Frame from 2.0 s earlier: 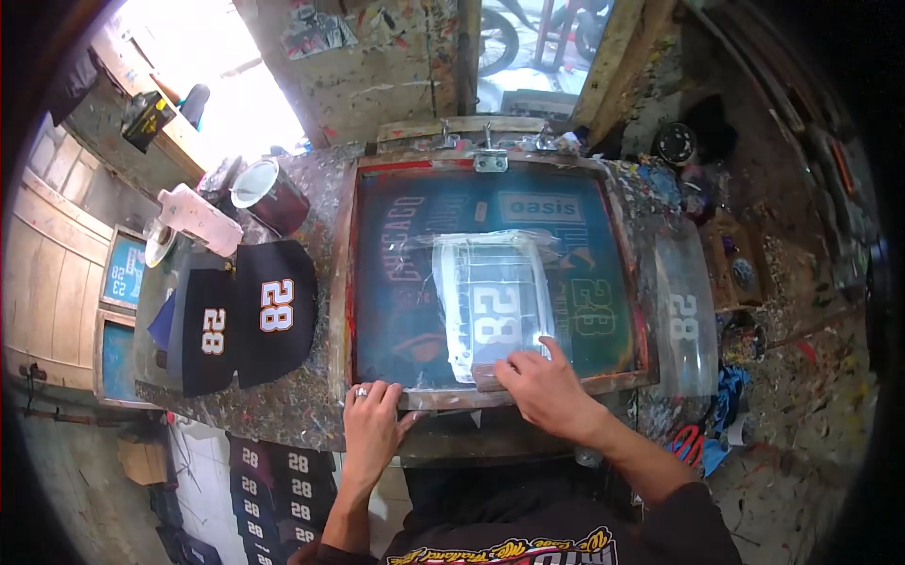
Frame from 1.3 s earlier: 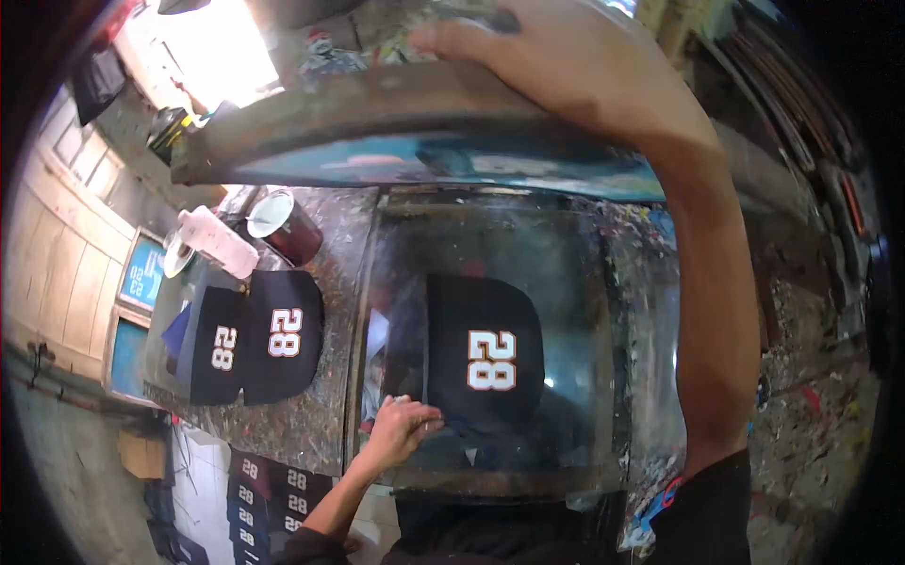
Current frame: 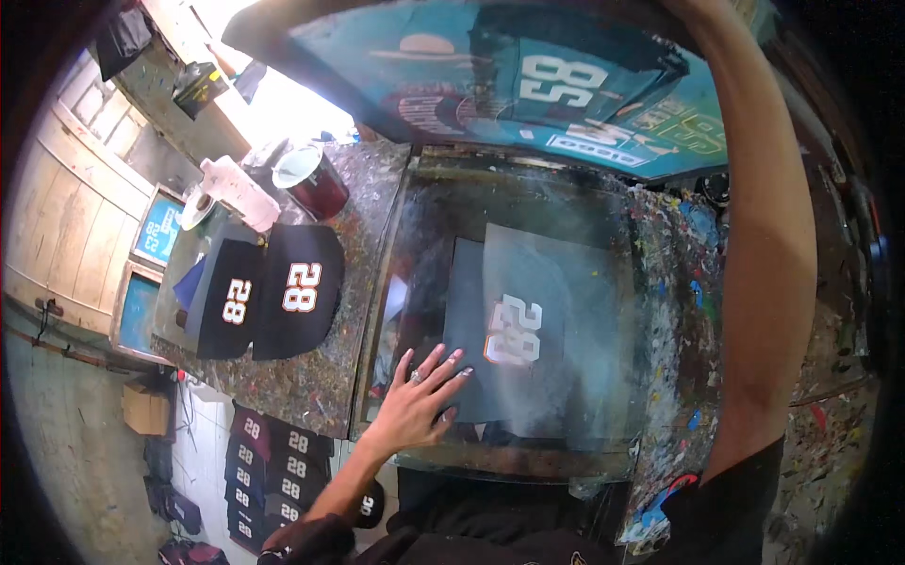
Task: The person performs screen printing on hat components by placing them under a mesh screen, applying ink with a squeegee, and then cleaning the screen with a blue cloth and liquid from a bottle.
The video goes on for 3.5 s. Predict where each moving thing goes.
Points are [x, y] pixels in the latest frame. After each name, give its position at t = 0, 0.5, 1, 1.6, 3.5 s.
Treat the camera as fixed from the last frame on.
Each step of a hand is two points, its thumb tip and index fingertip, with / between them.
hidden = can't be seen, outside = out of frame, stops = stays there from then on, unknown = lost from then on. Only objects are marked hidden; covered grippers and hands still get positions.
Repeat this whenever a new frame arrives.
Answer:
wooden screen printing frame: [516, 78] [512, 80] [508, 82] [506, 289] [506, 83]
gray hat panel with 28: [506, 332] [505, 333] [497, 333] hidden [428, 392]
left hand: [460, 411]/[466, 371] [454, 417]/[463, 376] [458, 419]/[464, 378] [401, 398]/[391, 373] [358, 450]/[352, 432]

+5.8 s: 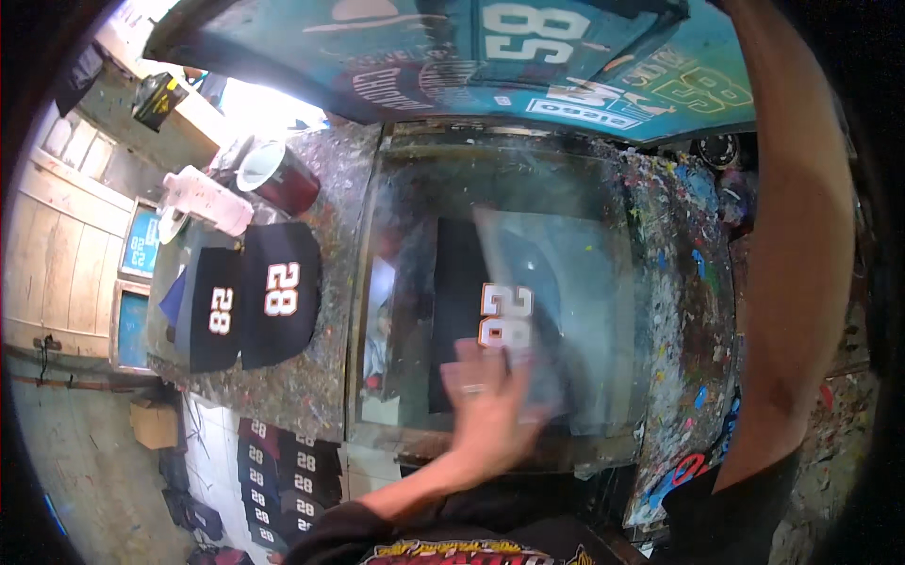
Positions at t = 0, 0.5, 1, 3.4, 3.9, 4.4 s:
wooden screen printing frame: [495, 49] [511, 275] [493, 268] [463, 44] stops
small wooden squeegee: hidden [500, 340] [501, 299] hidden hidden hidden
clear plastic sheet with 28: [552, 322] [709, 331] stops
black hat panel with 28: [495, 316] hidden hidden [445, 403] [347, 511] [348, 483]
maroon hat panel with 28: hidden hidden hidden [355, 400] [355, 400] [440, 348]
left hand: [535, 404]/[530, 357] [405, 407]/[394, 386] [418, 416]/[409, 389] [484, 443]/[484, 422] [291, 540]/[283, 529] [538, 403]/[508, 357]
right hand: outside [500, 357]/[521, 335] [519, 307]/[515, 295] outside unknown

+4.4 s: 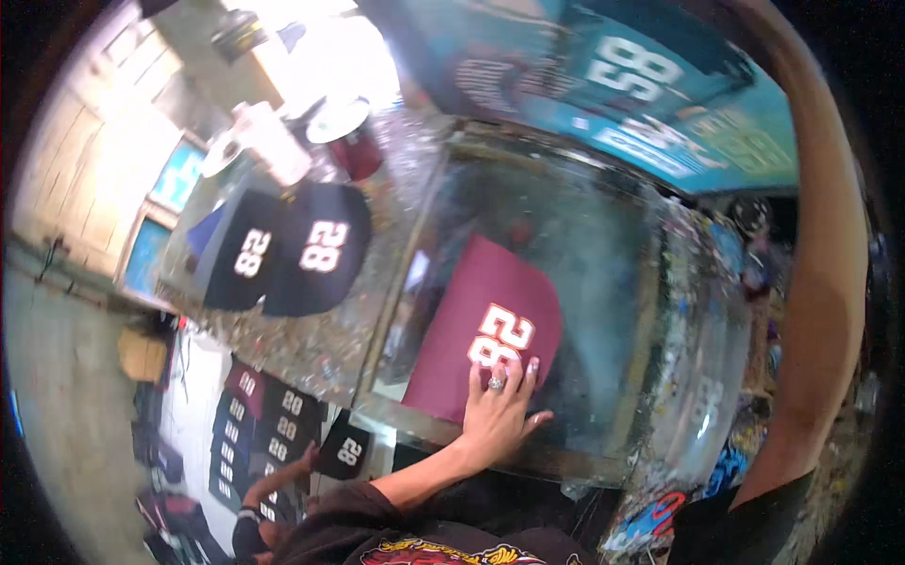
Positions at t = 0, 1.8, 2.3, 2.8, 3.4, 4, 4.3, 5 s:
wooden screen printing frame: [594, 78] hidden hidden [588, 73] [558, 276] [545, 285] stops
small wooden squeegee: hidden hidden hidden hidden [537, 341] [539, 256] [524, 346] [520, 387]
maroon hat panel with 28: [488, 333] [536, 319] [532, 323] stops
left hand: [548, 414]/[533, 364] [473, 380]/[488, 340] unknown

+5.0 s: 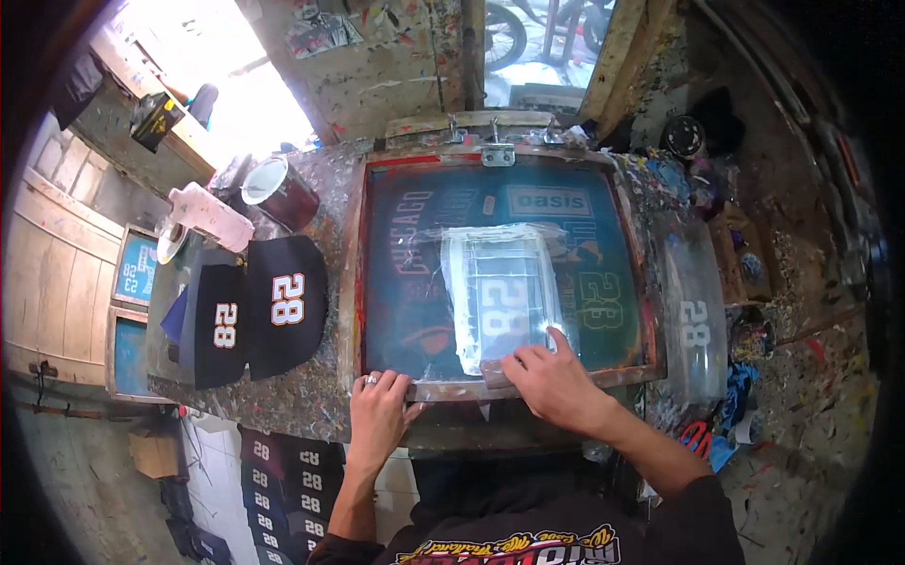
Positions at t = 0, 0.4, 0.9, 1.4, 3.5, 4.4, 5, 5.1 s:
wooden screen printing frame: [502, 271] [454, 189] [481, 121] [507, 61] hidden [496, 267] stops
small wooden squeegee: [502, 373] [530, 191] hidden hidden hidden [490, 285] [516, 311] [507, 332]
maroon hat panel with 28: [489, 315] [489, 315] [359, 465] [317, 514] hidden hidden hidden hidden
black hat panel with 28: [286, 302] [286, 302] [286, 302] [344, 296] [495, 326] stops
left hand: [422, 407]/[408, 385] [410, 322]/[359, 302] [327, 498]/[312, 480] [416, 344]/[388, 316] [475, 370]/[476, 335] [432, 401]/[412, 383] [430, 409]/[416, 383] [428, 408]/[413, 382]
right hand: [523, 382]/[508, 364] [497, 210]/[556, 167] unknown

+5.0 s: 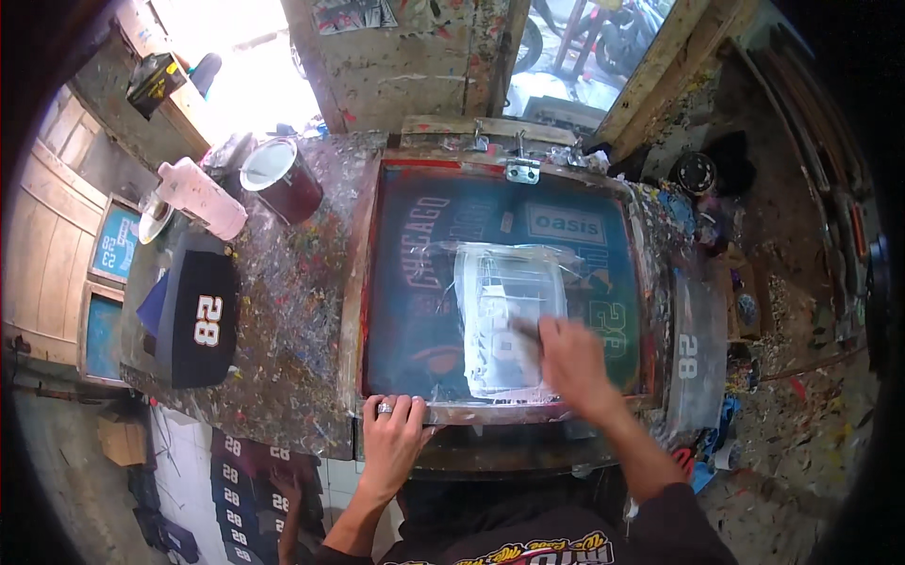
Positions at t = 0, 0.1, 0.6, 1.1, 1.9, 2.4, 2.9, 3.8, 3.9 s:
wooden screen printing frame: [506, 285] [506, 285] [506, 285] [522, 249] [508, 72] [534, 83] [502, 275] [496, 284] [496, 284]
small wooden squeegee: [529, 336] [518, 358] [505, 347] [560, 329] [588, 83] outside [510, 381] [524, 353] [518, 357]
clear plastic sheet with 28: [696, 350] [696, 350] [696, 350] [696, 350] [696, 350] [560, 324] hidden hidden hidden
black hat panel with 28: [490, 341] [490, 341] [490, 341] [490, 341] [307, 523] [356, 490] hidden hidden hidden
dark red can of white ink: [283, 179] [283, 179] [283, 179] [283, 179] [283, 179] [283, 179] [283, 179] [282, 194] [278, 199]
left hand: [430, 430]/[418, 404] [427, 429]/[415, 403] [428, 433]/[417, 407] [433, 372]/[400, 340] [266, 525]/[242, 513] [550, 398]/[551, 369] [414, 407]/[416, 389] [313, 207]/[262, 199] [314, 215]/[262, 206]
right hand: [544, 337]/[544, 328] [537, 366]/[539, 355] [529, 355]/[515, 340] [536, 344]/[586, 308] outside outside [496, 408]/[526, 379] [535, 367]/[536, 352] [532, 373]/[534, 359]

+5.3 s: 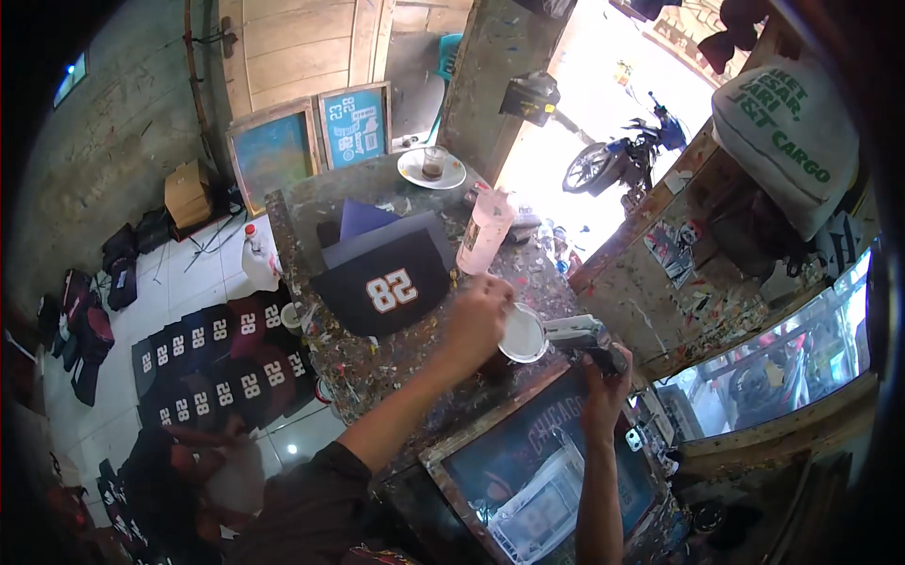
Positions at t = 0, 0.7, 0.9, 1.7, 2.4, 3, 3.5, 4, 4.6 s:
small wooden squeegee: [587, 339] [562, 354] [560, 350] [579, 339] [581, 351] [580, 314] [572, 340] [615, 394] outside
ink-covered spoon: hidden [475, 306] [477, 311] [487, 309] [493, 312] [492, 309] [479, 307] hidden hidden
left hand: [506, 304]/[503, 297] [451, 296]/[451, 298] [450, 301]/[450, 303] [450, 296]/[449, 297] [457, 303]/[454, 305] [455, 301]/[455, 301] [450, 298]/[451, 299] [508, 341]/[521, 332] [495, 336]/[473, 287]
right hand: [588, 359]/[605, 346] [565, 374]/[577, 362] [565, 369]/[575, 355] [586, 351]/[592, 336] [586, 368]/[599, 351] [601, 322]/[599, 305] [586, 331]/[578, 328] [641, 402]/[643, 398] outside

